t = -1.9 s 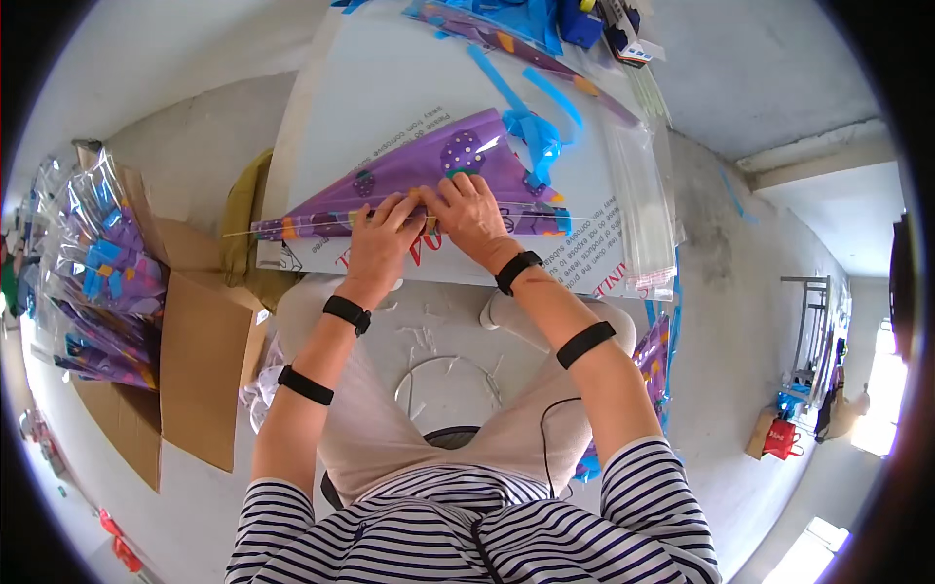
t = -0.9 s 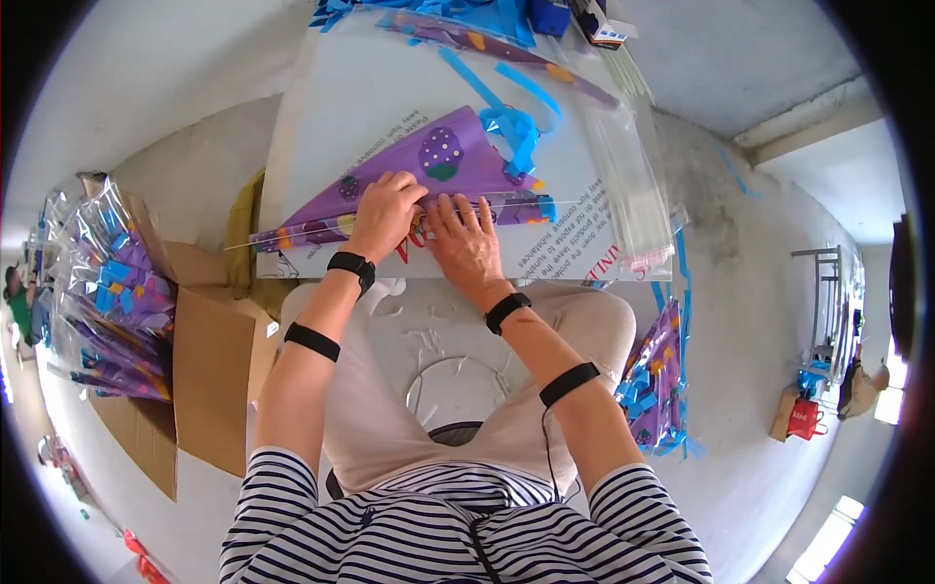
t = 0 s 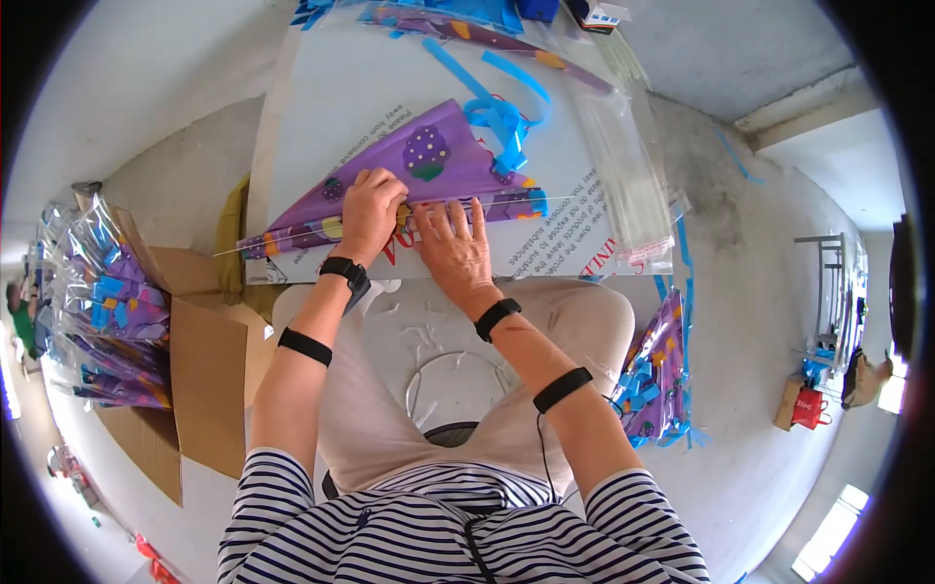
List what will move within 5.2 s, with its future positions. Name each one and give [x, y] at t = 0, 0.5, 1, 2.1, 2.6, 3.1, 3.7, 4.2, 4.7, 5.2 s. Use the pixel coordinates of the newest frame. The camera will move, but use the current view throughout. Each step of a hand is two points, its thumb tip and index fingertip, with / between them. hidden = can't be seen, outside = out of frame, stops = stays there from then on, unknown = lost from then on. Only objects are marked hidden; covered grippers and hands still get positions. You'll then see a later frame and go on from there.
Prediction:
left hand: [401, 195]/[402, 193] [403, 205]/[404, 195] [401, 200]/[400, 194] [400, 206]/[401, 200] [400, 207]/[388, 189] [402, 204]/[382, 162] [399, 234]/[399, 205] [405, 230]/[403, 207] [404, 230]/[401, 208] [411, 225]/[407, 207]
right hand: [420, 246]/[422, 206] [420, 247]/[423, 207] [421, 246]/[421, 208] [419, 244]/[420, 208] [430, 243]/[425, 207] [434, 244]/[432, 208] [424, 242]/[422, 207] [477, 188]/[504, 161] [571, 116]/[562, 114] [670, 68]/[677, 62]

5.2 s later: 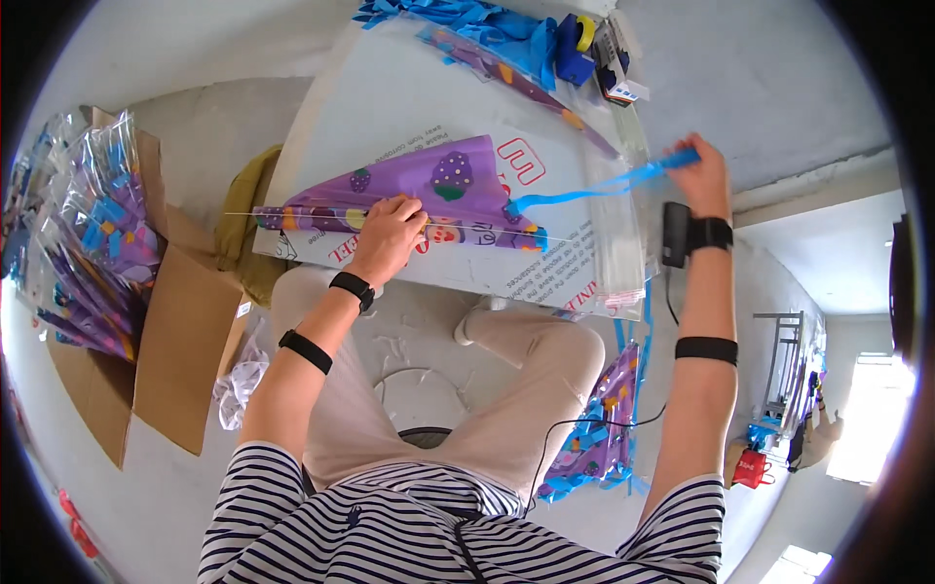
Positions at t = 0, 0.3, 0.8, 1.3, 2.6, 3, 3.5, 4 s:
right hand: [671, 148]/[678, 144] [401, 117]/[399, 113] [366, 159]/[366, 151] [507, 211]/[498, 206] [492, 219]/[483, 208] [391, 150]/[393, 141] [293, 233]/[292, 218] [468, 212]/[464, 201]

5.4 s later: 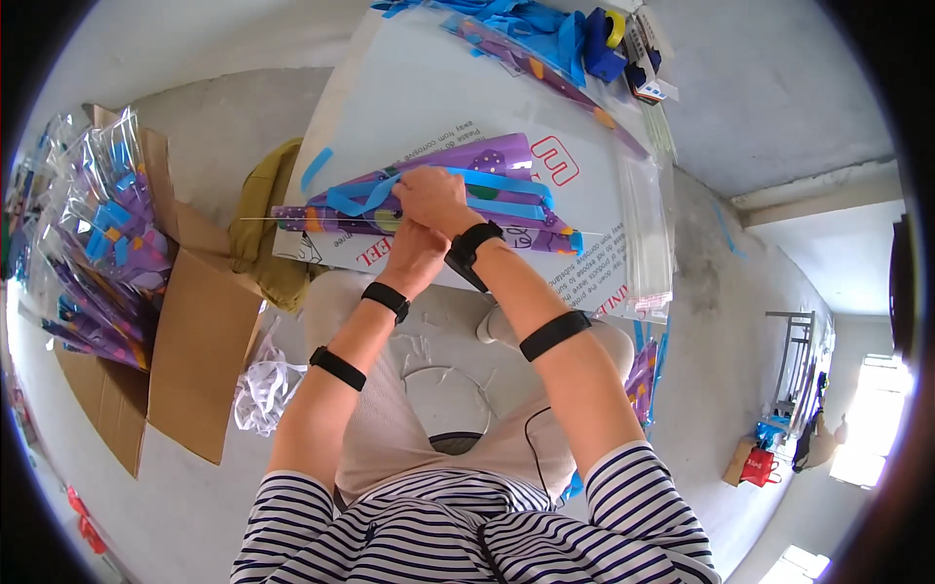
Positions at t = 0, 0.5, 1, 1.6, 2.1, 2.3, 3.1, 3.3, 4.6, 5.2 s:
left hand: [443, 238]/[451, 223] [454, 242]/[457, 221] [456, 244]/[458, 221] [455, 238]/[457, 222] [457, 238]/[459, 220] [458, 237]/[458, 221] [454, 238]/[456, 223] [454, 235]/[457, 222] [434, 230]/[439, 207] [429, 218]/[424, 192]
right hand: [396, 190]/[405, 196] [505, 176]/[502, 162] [523, 197]/[525, 195] [480, 226]/[489, 210] [476, 230]/[490, 204] [476, 230]/[488, 204] [491, 219]/[490, 211] [477, 223]/[480, 212] [470, 237]/[484, 206] [468, 238]/[483, 206]

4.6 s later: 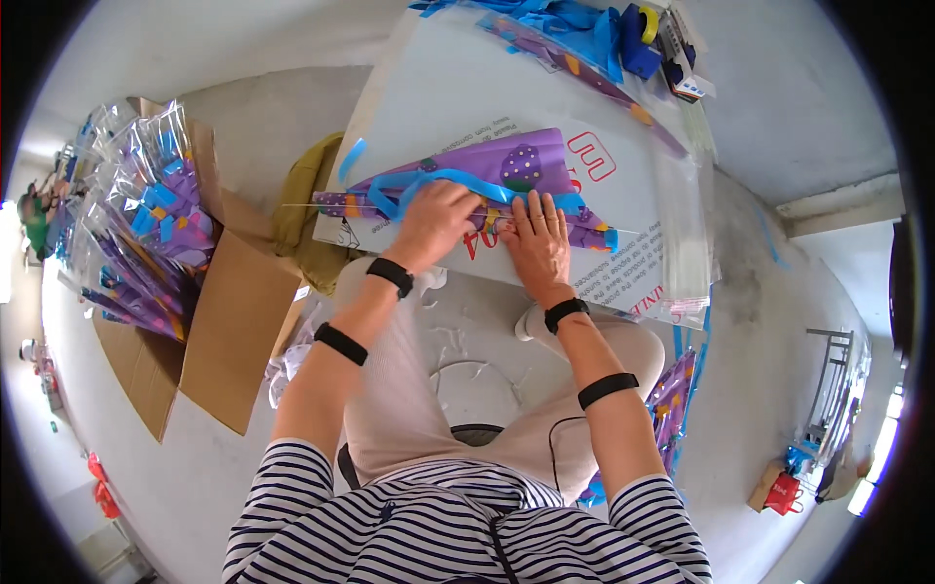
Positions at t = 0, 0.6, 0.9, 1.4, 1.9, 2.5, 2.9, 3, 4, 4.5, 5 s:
left hand: [468, 222]/[472, 199] [465, 210]/[461, 185] [434, 205]/[427, 186] [330, 188]/[315, 188] [350, 208]/[346, 196] [431, 192]/[432, 195] [419, 170]/[414, 179] [419, 167]/[412, 174] [411, 200]/[386, 165] [391, 190]/[380, 184] [399, 187]/[371, 185]

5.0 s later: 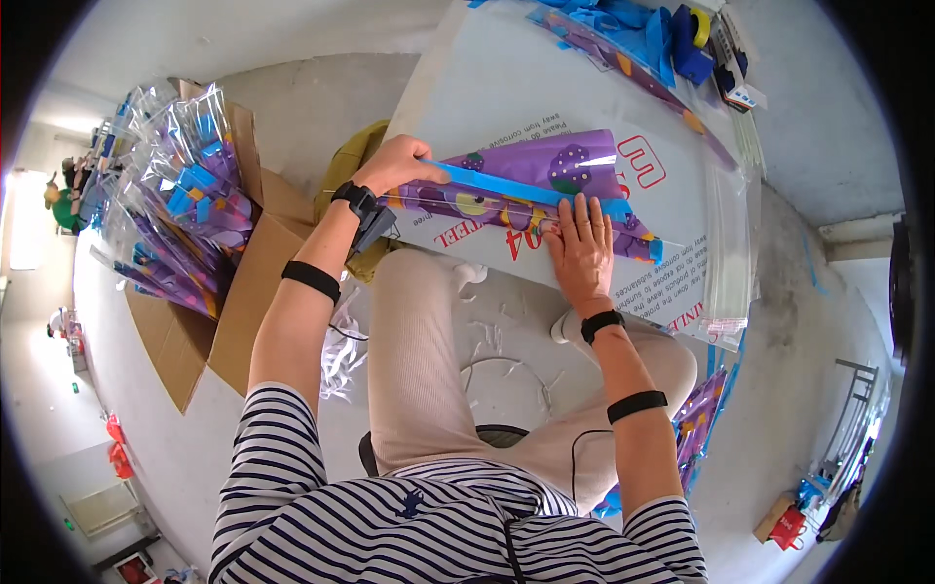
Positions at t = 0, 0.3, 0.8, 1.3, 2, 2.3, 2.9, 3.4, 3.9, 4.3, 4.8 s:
left hand: [445, 180]/[416, 175] [443, 178]/[427, 175] [459, 178]/[463, 174] [520, 225]/[526, 213] [521, 238]/[516, 196] [531, 249]/[517, 198] [542, 250]/[524, 196] [540, 233]/[536, 202] [535, 237]/[533, 207] [540, 251]/[523, 199] [539, 243]/[527, 196]

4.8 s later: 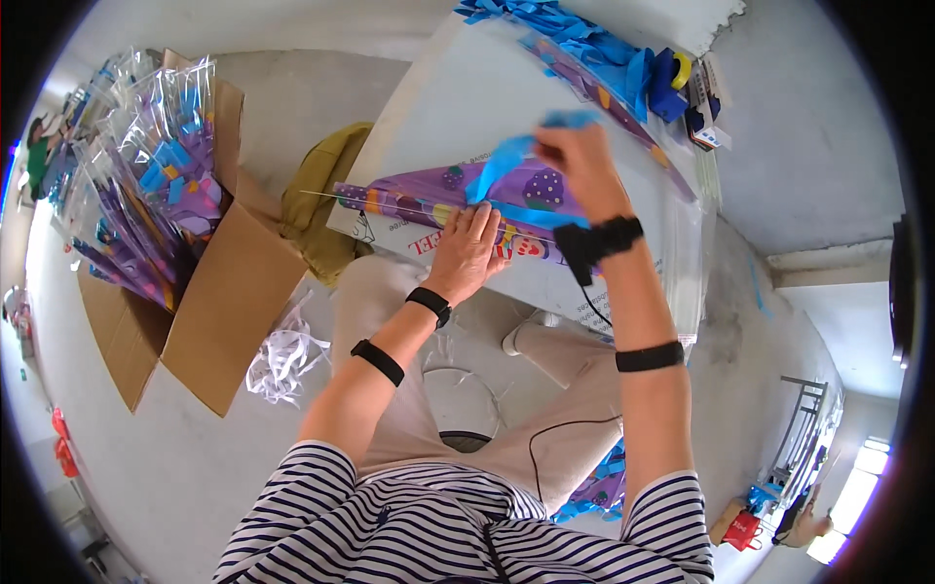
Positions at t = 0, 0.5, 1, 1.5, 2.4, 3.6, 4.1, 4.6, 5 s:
purple patterned kite with blue ribbon tails: [503, 206] [507, 209] [494, 205] [509, 203] [511, 204] [513, 197] [513, 195] stops
left hand: [505, 258]/[499, 212] [499, 248]/[497, 213] [499, 263]/[492, 223] [499, 263]/[495, 214] [498, 258]/[504, 212] [495, 220]/[494, 214] [499, 216]/[495, 214] [503, 200]/[495, 186] [502, 201]/[489, 197]
right hand: [532, 149]/[536, 149] [312, 176]/[318, 177] [463, 140]/[464, 138] [541, 212]/[551, 200] [524, 257]/[545, 225] [538, 231]/[549, 211] [535, 226]/[543, 227] [535, 218]/[543, 220] [534, 211]/[541, 206]

